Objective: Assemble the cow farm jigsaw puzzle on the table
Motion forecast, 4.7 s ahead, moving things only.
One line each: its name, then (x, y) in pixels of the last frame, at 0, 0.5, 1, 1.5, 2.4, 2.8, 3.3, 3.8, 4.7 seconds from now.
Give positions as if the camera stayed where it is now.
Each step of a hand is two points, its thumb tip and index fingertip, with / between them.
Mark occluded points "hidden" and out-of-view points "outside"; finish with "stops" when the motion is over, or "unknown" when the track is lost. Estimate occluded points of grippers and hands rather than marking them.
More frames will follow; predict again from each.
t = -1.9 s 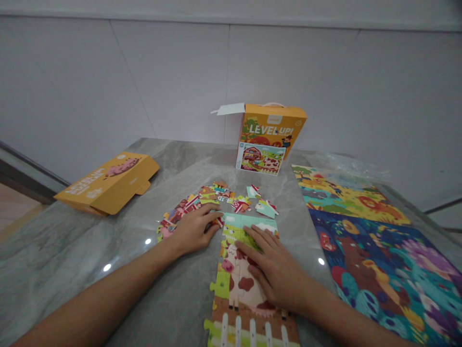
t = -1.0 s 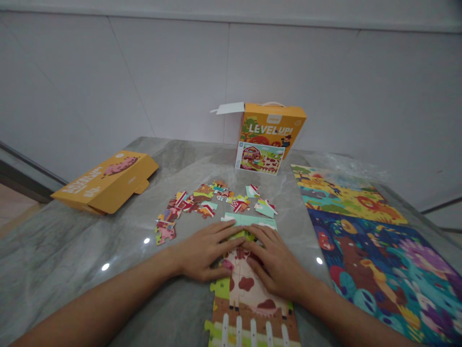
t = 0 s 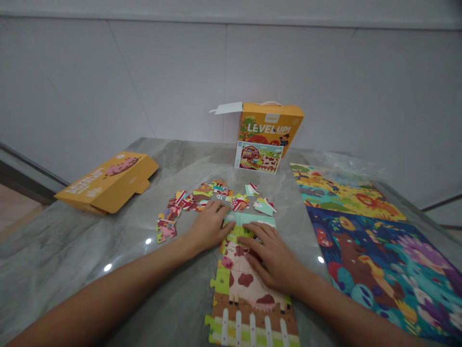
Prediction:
puzzle piece with barn window and yellow hay: (238, 202) (238, 202) (236, 200) (227, 220) (214, 250) (210, 252) (210, 255) stops
left hand: (233, 222)/(233, 211) (241, 203)/(236, 199) (238, 205)/(233, 200) (223, 219)/(229, 219) (205, 256)/(223, 248) (199, 259)/(219, 252) (198, 263)/(217, 255) (198, 263)/(217, 256) (205, 268)/(212, 249)
right hand: (250, 255)/(239, 243) (256, 250)/(240, 240) (254, 249)/(242, 240) (256, 249)/(242, 239) (256, 260)/(230, 251) stops

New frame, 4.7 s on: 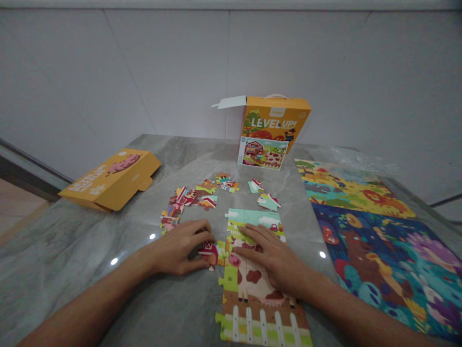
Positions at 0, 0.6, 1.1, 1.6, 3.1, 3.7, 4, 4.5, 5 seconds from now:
puzzle piece with barn window and yellow hay: (212, 254) (211, 252) (211, 252) (211, 247) (215, 232) stops
left hand: (210, 265)/(216, 247) (207, 260)/(222, 239) (211, 260)/(217, 249) (207, 257)/(217, 243) (212, 239)/(223, 235) (213, 241)/(225, 236) stops

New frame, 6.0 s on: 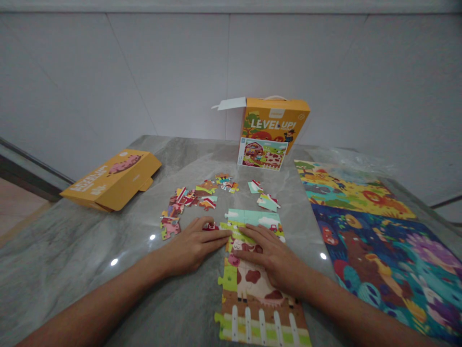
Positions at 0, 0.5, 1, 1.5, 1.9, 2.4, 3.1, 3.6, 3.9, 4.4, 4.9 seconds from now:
puzzle piece with red and white roof stripe: (181, 194) (181, 194) (181, 194) (182, 196) (184, 200) (179, 195) (171, 195) hidden hidden hidden (167, 194)
dark red barn door puzzle piece: (188, 200) (188, 200) (188, 200) (188, 200) (188, 200) (188, 200) (188, 200) (191, 209) (187, 207) (184, 207) hidden
left hand: (209, 245)/(234, 239) (210, 237)/(226, 234) (204, 223)/(210, 216) (184, 208)/(178, 203) (186, 207)/(180, 213) (182, 202)/(177, 198) (183, 215)/(178, 200) (195, 212)/(196, 202) (189, 207)/(189, 199) (190, 207)/(192, 201) (226, 185)/(227, 176)

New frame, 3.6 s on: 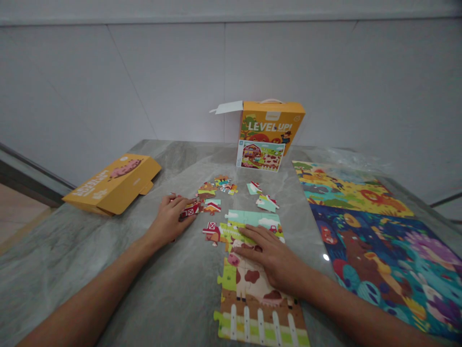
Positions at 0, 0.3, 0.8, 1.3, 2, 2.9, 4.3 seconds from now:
dark red barn door puzzle piece: (190, 211) (187, 210) (184, 209) hidden hidden (177, 209) (177, 209)
teal and yellow puzzle piece: (223, 183) (223, 183) (223, 183) (223, 182) (200, 193) (197, 202) (197, 202)
left hand: (195, 214)/(196, 205) (189, 210)/(189, 202) (190, 209)/(191, 203) (225, 187)/(226, 178) (201, 201)/(201, 189) (195, 195)/(197, 189) (212, 188)/(214, 185)

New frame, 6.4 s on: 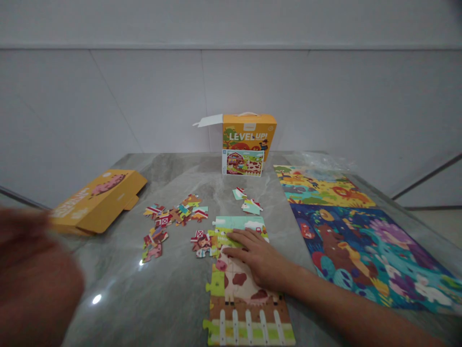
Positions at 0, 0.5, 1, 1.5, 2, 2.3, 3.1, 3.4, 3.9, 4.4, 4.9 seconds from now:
puzzle piece with farmer's face: (203, 249) (203, 249) (203, 249) (205, 249) (203, 252) (203, 252) (203, 255) (202, 255) (199, 260) stops

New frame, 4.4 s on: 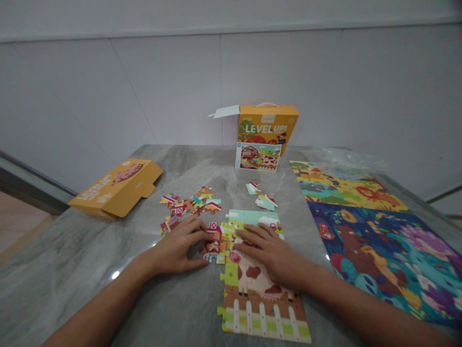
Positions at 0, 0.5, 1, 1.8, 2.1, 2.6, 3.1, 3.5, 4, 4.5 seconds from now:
mint sky puzzle piece with red roof edge: (212, 205) (212, 205) (212, 205) (212, 205) (212, 205) (212, 205) (212, 205) (212, 205) (217, 203) (224, 218)
left hand: (206, 260)/(216, 241) (207, 259)/(218, 240) (209, 259)/(224, 244) (211, 257)/(222, 245) (207, 250)/(216, 246) (206, 248)/(214, 246) (210, 248)/(215, 249) (209, 210)/(214, 202) (214, 207)/(215, 203) (219, 221)/(225, 217)

